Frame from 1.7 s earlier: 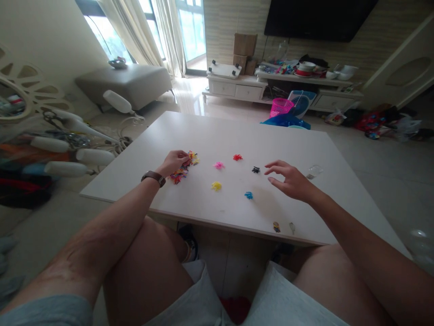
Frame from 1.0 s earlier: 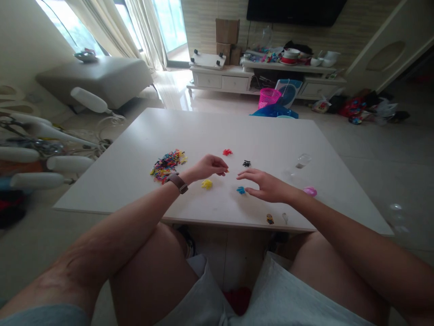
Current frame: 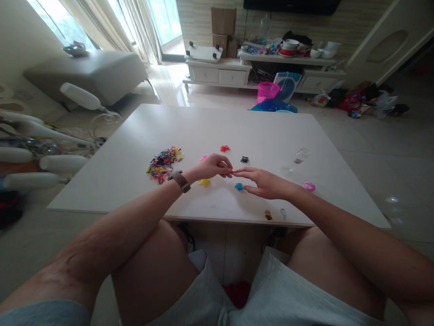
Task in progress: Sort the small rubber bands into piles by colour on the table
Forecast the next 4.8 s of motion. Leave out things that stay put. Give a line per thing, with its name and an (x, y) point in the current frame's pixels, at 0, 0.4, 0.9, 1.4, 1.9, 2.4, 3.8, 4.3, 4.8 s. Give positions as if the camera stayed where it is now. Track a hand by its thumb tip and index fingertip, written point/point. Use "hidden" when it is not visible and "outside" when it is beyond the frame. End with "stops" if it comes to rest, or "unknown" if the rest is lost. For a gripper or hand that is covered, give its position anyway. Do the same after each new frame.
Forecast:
left hand: (236, 172)/(231, 171) (231, 169)/(228, 169) (204, 176)/(205, 176) (204, 177)/(205, 176) (231, 178)/(233, 178) (231, 177)/(233, 179) (165, 160)/(164, 161) (163, 165)/(162, 164) (164, 166)/(164, 164)

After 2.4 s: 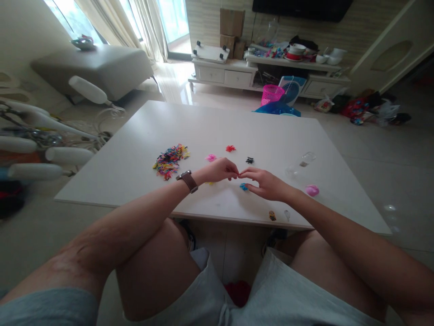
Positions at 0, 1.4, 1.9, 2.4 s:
left hand: (237, 177)/(238, 179) (172, 157)/(170, 158) (169, 161)/(168, 161) (170, 163)/(170, 161)

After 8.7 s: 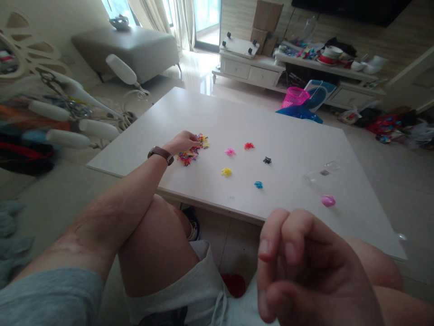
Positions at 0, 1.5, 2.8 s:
left hand: (204, 147)/(198, 148) (212, 153)/(207, 154) (215, 157)/(212, 157)
right hand: outside/(287, 298) (246, 258)/(249, 259) (237, 253)/(243, 252)

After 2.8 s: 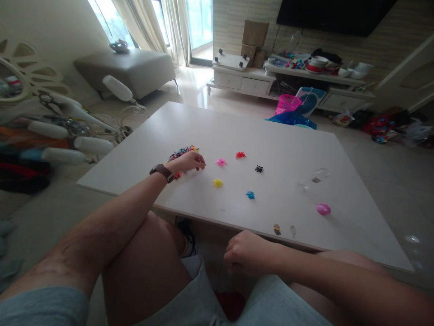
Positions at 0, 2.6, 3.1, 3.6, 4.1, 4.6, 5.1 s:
left hand: (207, 168)/(204, 169) (217, 174)/(215, 175) (226, 181)/(223, 181) (237, 186)/(234, 185) (245, 196)/(241, 194) (240, 193)/(239, 187) (236, 190)/(236, 185)
right hand: (230, 272)/(236, 271) (291, 306)/(289, 265) unknown

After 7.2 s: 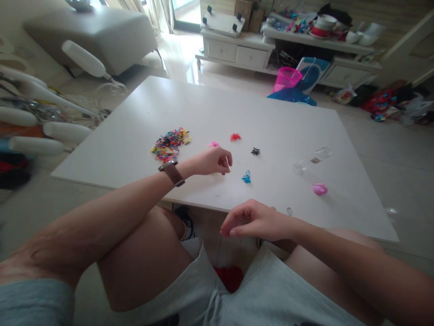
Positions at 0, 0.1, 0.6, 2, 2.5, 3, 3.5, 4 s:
small yellow rubber band: hidden hidden hidden (231, 176) (212, 166) (212, 168) hidden hidden
small pink rubber band: hidden hidden hidden (241, 177) (241, 177) (241, 177) (239, 178) (219, 147)
left hand: (229, 173)/(229, 169) (229, 173)/(229, 169) (233, 178)/(232, 170) (231, 179)/(233, 173) (211, 168)/(213, 161) (214, 166)/(214, 160) (240, 180)/(238, 178) (220, 152)/(217, 149)
right hand: (229, 237)/(222, 235) (227, 236)/(227, 234) (240, 183)/(241, 178) (237, 176)/(246, 174) (239, 176)/(247, 174) (239, 176)/(246, 175) (236, 176)/(245, 175) (237, 175)/(242, 177)

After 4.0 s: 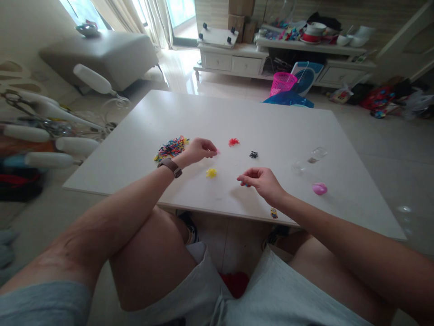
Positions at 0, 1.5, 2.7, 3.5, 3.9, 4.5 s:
small black rubber band: hidden hidden hidden (190, 145) (230, 172) (238, 177)
left hand: (219, 157)/(217, 154) (184, 154)/(183, 152) (186, 153)/(186, 152) (194, 148)/(191, 146) (232, 176)/(231, 169) (231, 179)/(234, 173)
right hand: (235, 178)/(241, 180) (243, 172)/(242, 181) (241, 175)/(242, 184) (241, 176)/(242, 184) stops

